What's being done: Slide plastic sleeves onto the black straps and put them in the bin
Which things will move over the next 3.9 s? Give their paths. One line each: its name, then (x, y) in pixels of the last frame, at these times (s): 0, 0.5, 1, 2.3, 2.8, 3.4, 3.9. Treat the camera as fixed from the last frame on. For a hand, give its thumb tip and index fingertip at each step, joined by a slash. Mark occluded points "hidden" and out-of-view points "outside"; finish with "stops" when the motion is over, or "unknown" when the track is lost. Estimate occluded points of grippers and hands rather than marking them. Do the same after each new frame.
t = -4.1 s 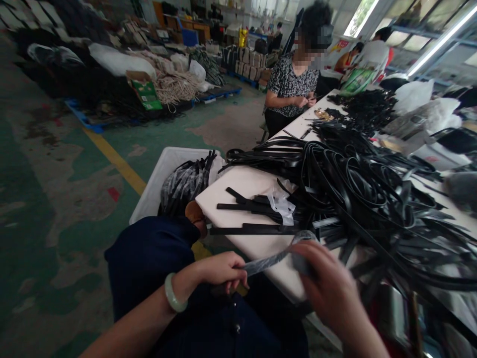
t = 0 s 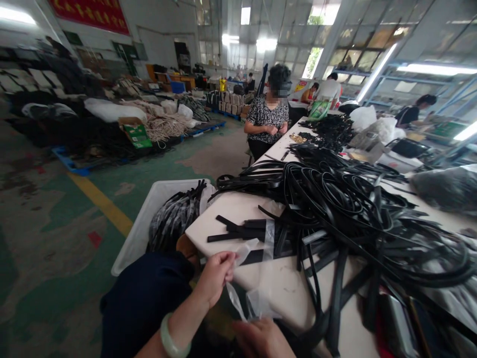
clear plastic sleeve: (242, 255) hidden hidden (227, 286) (219, 305) (225, 309) (230, 314)
black strap: hidden hidden hidden (268, 257) (273, 260) (273, 262) (290, 271)
clear plastic sleeve: (267, 264) (298, 253) (296, 249) (297, 278) stops
right hand: (239, 342)/(231, 327) (309, 291)/(307, 276) (310, 230)/(321, 242) (239, 288)/(242, 288) (249, 270)/(252, 271) (246, 281)/(241, 282) (272, 272)/(254, 264)

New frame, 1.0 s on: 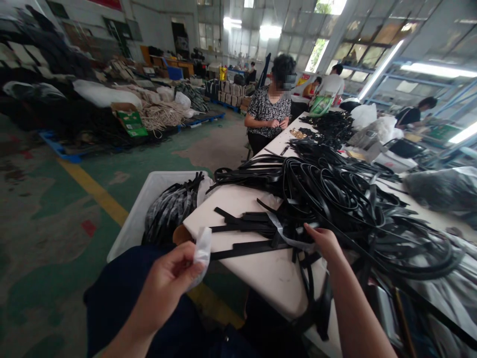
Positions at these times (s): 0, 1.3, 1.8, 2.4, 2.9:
clear plastic sleeve: hidden (229, 275) (221, 294) (227, 297) (230, 303)
black strap: hidden (267, 249) (273, 252) (271, 253) (288, 262)
clear plastic sleeve: (294, 242) (300, 268) stops
right hand: (307, 224)/(317, 236) (238, 277)/(240, 277) (249, 260)/(251, 261) (245, 271)/(240, 271) (270, 262)/(252, 255)

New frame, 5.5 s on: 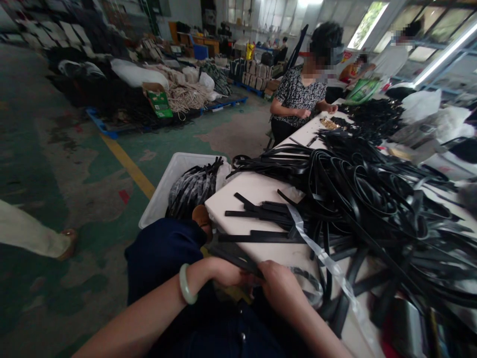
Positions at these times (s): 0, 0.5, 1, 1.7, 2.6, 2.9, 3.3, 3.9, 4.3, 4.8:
clear plastic sleeve: (307, 280) (313, 272) (236, 269) (166, 217) hidden hidden hidden hidden hidden hidden
black strap: (242, 262) (251, 259) (241, 262) (175, 216) hidden hidden hidden hidden hidden hidden
clear plastic sleeve: (329, 265) (329, 265) (329, 265) (329, 265) (306, 236) (257, 253) (239, 274) (264, 256) (262, 264) (257, 267)
right hand: (268, 279)/(262, 278) (262, 271)/(262, 271) (250, 279)/(255, 284) (219, 181)/(207, 189) (316, 267)/(315, 254) (249, 300)/(243, 306) (234, 319)/(231, 325) (283, 267)/(271, 266) (257, 271)/(258, 278) (310, 280)/(314, 296)

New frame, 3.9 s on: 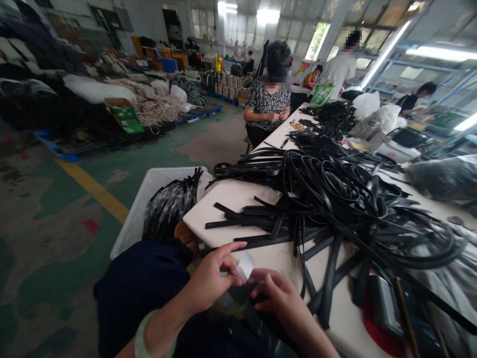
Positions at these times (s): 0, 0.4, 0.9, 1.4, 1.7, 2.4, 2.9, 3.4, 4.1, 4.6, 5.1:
clear plastic sleeve: (243, 266) (242, 275) (235, 279) (230, 282) (235, 284) (243, 293) (243, 297) (244, 297) (242, 289) (240, 278) (244, 272)
black strap: hidden (300, 271) (298, 268) (274, 263) (272, 261) (278, 264) (278, 261) (286, 257) (280, 274) (278, 259) (265, 260)
left hand: (238, 283)/(243, 244) (244, 277)/(243, 273) (241, 279)/(235, 283) (237, 277)/(236, 283) (239, 280)/(236, 285) (248, 288)/(245, 294) (249, 294)/(247, 294) (252, 297)/(248, 294) (256, 285)/(251, 285) (252, 298)/(263, 269) (236, 299)/(231, 309)
right hand: (264, 273)/(255, 274) (239, 283)/(242, 290) (293, 279)/(299, 295) (292, 256)/(295, 255) (287, 256)/(289, 254) (254, 283)/(250, 280) (269, 268)/(255, 261) (265, 270)/(254, 259) (268, 274)/(260, 253) (276, 261)/(266, 265) (273, 268)/(266, 253)

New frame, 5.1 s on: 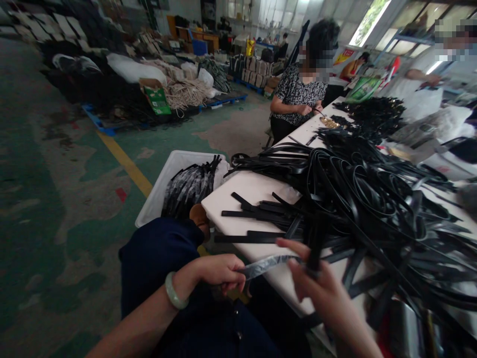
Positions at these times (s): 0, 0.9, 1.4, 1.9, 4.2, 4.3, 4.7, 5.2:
clear plastic sleeve: (262, 266) (261, 269) (245, 272) (250, 234) (172, 163) hidden hidden hidden
black strap: (287, 260) (268, 269) (244, 264) (227, 232) (175, 159) hidden hidden hidden
left hand: (246, 287)/(240, 295) (239, 281)/(240, 283) (211, 260)/(206, 272) (94, 228)/(100, 233) unknown
right hand: (291, 268)/(284, 251) (279, 268)/(279, 278) (263, 275)/(263, 274) (334, 206)/(319, 229) (185, 150)/(187, 152) (207, 153)/(210, 153) (284, 187)/(287, 188) (216, 297)/(229, 305)

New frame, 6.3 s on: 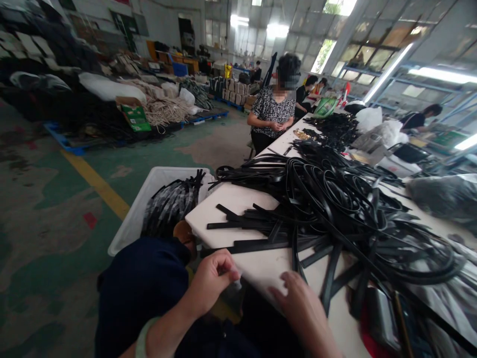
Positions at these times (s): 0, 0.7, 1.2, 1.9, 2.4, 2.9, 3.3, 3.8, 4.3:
clear plastic sleeve: (236, 288) (225, 282) (227, 291) (233, 293) (225, 298) (230, 300) (237, 299) (243, 294) (245, 296)
black strap: (296, 254) (275, 255) (269, 262) (265, 255) (264, 261) (277, 258) (281, 261) (273, 258) (306, 313)
left hand: (242, 275)/(233, 283) (232, 285)/(231, 264) (230, 295)/(231, 260) (233, 301)/(240, 265) (235, 292)/(241, 263) (241, 290)/(246, 258) (244, 293)/(250, 261) (241, 300)/(251, 263) (243, 297)/(254, 266)
right hand: (272, 290)/(276, 285) (277, 254)/(281, 247) (264, 261)/(269, 253) (257, 253)/(262, 252) (244, 275)/(241, 270) (268, 258)/(255, 251) (271, 261)/(258, 255) (268, 268)/(257, 265) (260, 298)/(256, 287)

